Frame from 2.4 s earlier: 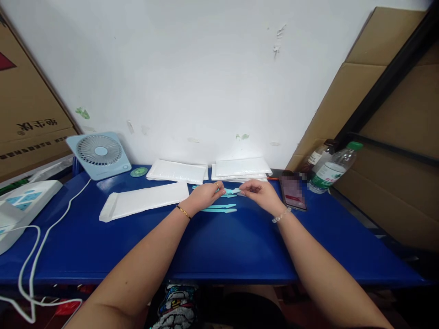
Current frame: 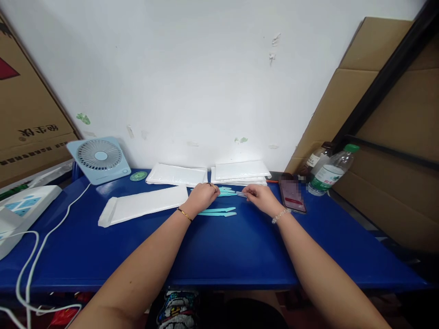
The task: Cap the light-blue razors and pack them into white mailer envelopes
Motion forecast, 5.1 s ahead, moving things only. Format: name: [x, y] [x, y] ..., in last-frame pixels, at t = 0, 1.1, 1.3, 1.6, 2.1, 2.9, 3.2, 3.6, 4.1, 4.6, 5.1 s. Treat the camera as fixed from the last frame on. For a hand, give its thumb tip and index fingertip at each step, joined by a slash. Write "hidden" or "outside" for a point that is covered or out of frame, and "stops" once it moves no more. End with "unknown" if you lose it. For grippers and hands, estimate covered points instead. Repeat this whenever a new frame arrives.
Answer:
white bubble mailer envelope: [143, 205] [143, 205] [143, 205] [143, 205] [143, 205] [143, 205] [143, 205] [143, 205] [143, 205] [137, 213] [129, 222]
bunch of light-blue razors: hidden hidden hidden hidden hidden [228, 202] [236, 203] [237, 213] [242, 220] [272, 228] [218, 278]
clear plastic razor cap: [241, 195] [241, 196] [237, 201] [238, 203] [234, 203] hidden hidden hidden hidden hidden hidden
left hand: [218, 192]/[215, 198] [220, 209]/[219, 208] [217, 206]/[218, 208] [217, 207]/[218, 208] [214, 204]/[215, 208] [224, 211]/[223, 203] [227, 209]/[225, 202] [246, 214]/[248, 207] [252, 239]/[250, 224] [199, 211]/[192, 199] [208, 197]/[209, 195]
right hand: [247, 193]/[243, 195] [247, 199]/[244, 200] [244, 202]/[241, 203] [244, 204]/[242, 205] [240, 204]/[237, 206] [244, 195]/[241, 192] [251, 183]/[247, 177] [227, 192]/[217, 191] [227, 219]/[223, 211] [253, 222]/[250, 217] [209, 274]/[200, 256]

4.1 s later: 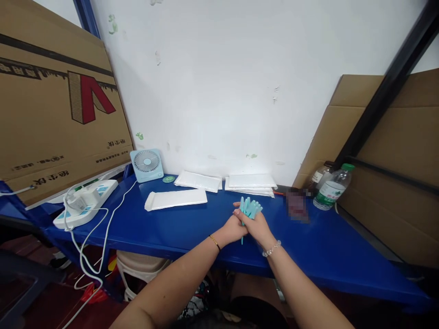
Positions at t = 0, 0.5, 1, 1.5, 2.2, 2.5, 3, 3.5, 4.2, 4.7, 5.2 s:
white bubble mailer envelope: [176, 198] [175, 200] [176, 199] [176, 199] [182, 197] [183, 219] [184, 220] [231, 207] [236, 203] [237, 201] [230, 200]
bunch of light-blue razors: [248, 212] [270, 218] [229, 244] [231, 239] [272, 219] [281, 218] [274, 220] [282, 184] [257, 170] [265, 166] [252, 171]
left hand: [255, 227]/[254, 216] [216, 206]/[211, 197] [223, 195]/[224, 195] [222, 194]/[223, 193] [206, 215]/[199, 217] [194, 220]/[182, 219] [189, 222]/[189, 196] [221, 222]/[229, 195] [240, 223]/[222, 185] [232, 217]/[225, 188] [233, 214]/[221, 186]
right hand: [237, 210]/[235, 206] [256, 212]/[255, 211] [223, 241]/[217, 229] [222, 239]/[220, 222] [260, 215]/[258, 212] [268, 210]/[267, 216] [265, 210]/[263, 221] [278, 170]/[274, 181] [244, 163]/[241, 177] [259, 150]/[253, 159] [233, 172]/[234, 173]

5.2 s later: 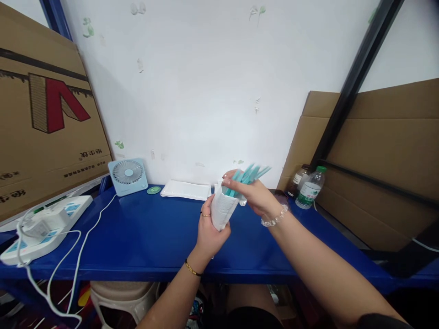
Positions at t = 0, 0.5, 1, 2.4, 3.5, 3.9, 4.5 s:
white bubble mailer envelope: [222, 209] [225, 212] [226, 223] [240, 182] stops
white bubble mailer envelope: [186, 189] [186, 189] [186, 189] [186, 186] [206, 191] [207, 187] [172, 201]
bunch of light-blue razors: [244, 179] [235, 188] hidden hidden hidden hidden hidden
left hand: [225, 223]/[213, 196] [231, 224]/[218, 196] [227, 219]/[227, 206] [180, 193]/[180, 192] [219, 192]/[214, 188] [223, 190]/[222, 189] [173, 211]/[185, 196]
right hand: [225, 181]/[225, 182] [219, 182]/[219, 175] [231, 186]/[222, 176] [201, 200]/[198, 189] [234, 198]/[224, 196] [229, 200]/[226, 201] [247, 195]/[251, 203]

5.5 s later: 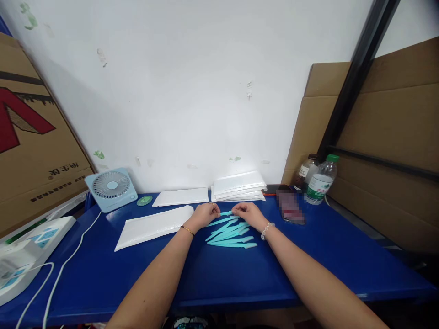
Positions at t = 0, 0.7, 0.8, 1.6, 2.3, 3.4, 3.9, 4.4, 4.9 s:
light-blue razor: hidden hidden hidden hidden hidden [224, 235] [229, 224] [223, 224] [223, 224]
left hand: [219, 214]/[218, 215] [219, 219]/[218, 221] [214, 216]/[214, 217] [223, 224]/[220, 226] [229, 222]/[226, 223] [212, 215]/[213, 217] [225, 226]/[224, 226] [222, 220]/[220, 219] [217, 217]/[216, 219]
right hand: [233, 211]/[232, 212] [237, 217]/[239, 218] [241, 214]/[243, 216] [234, 223]/[236, 222] [245, 225]/[247, 224] [245, 215]/[247, 216] [238, 223]/[240, 223] [245, 236]/[246, 233] [243, 217]/[246, 218]

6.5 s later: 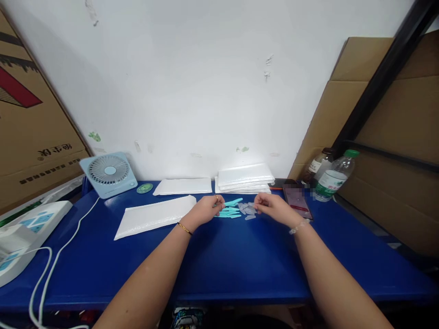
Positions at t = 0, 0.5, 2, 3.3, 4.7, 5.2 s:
light-blue razor: [227, 204] [224, 201] [232, 232] stops
light-blue razor: hidden hidden [231, 217] [228, 225] stops
left hand: [225, 205]/[224, 209] [225, 202]/[224, 205] [224, 216]/[224, 218] [220, 203]/[220, 207] [218, 210]/[217, 214] [221, 209]/[221, 209]
right hand: [254, 206]/[255, 207] [253, 196]/[251, 195] [245, 215]/[241, 218] [251, 209]/[250, 211] [251, 209]/[249, 211] [244, 206]/[241, 207]

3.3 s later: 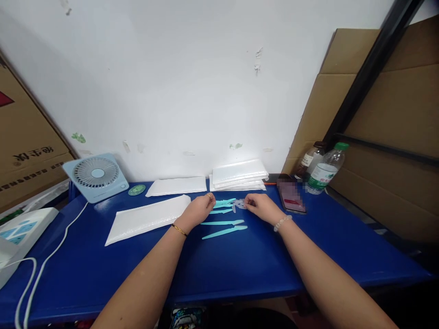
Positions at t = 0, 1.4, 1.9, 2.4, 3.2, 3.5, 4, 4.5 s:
right hand: [246, 205]/[245, 207] [245, 206]/[244, 208] [239, 203]/[236, 204] [234, 207]/[238, 208] [239, 206]/[239, 208] [247, 203]/[245, 205] [244, 202]/[244, 205] [237, 205]/[237, 208]

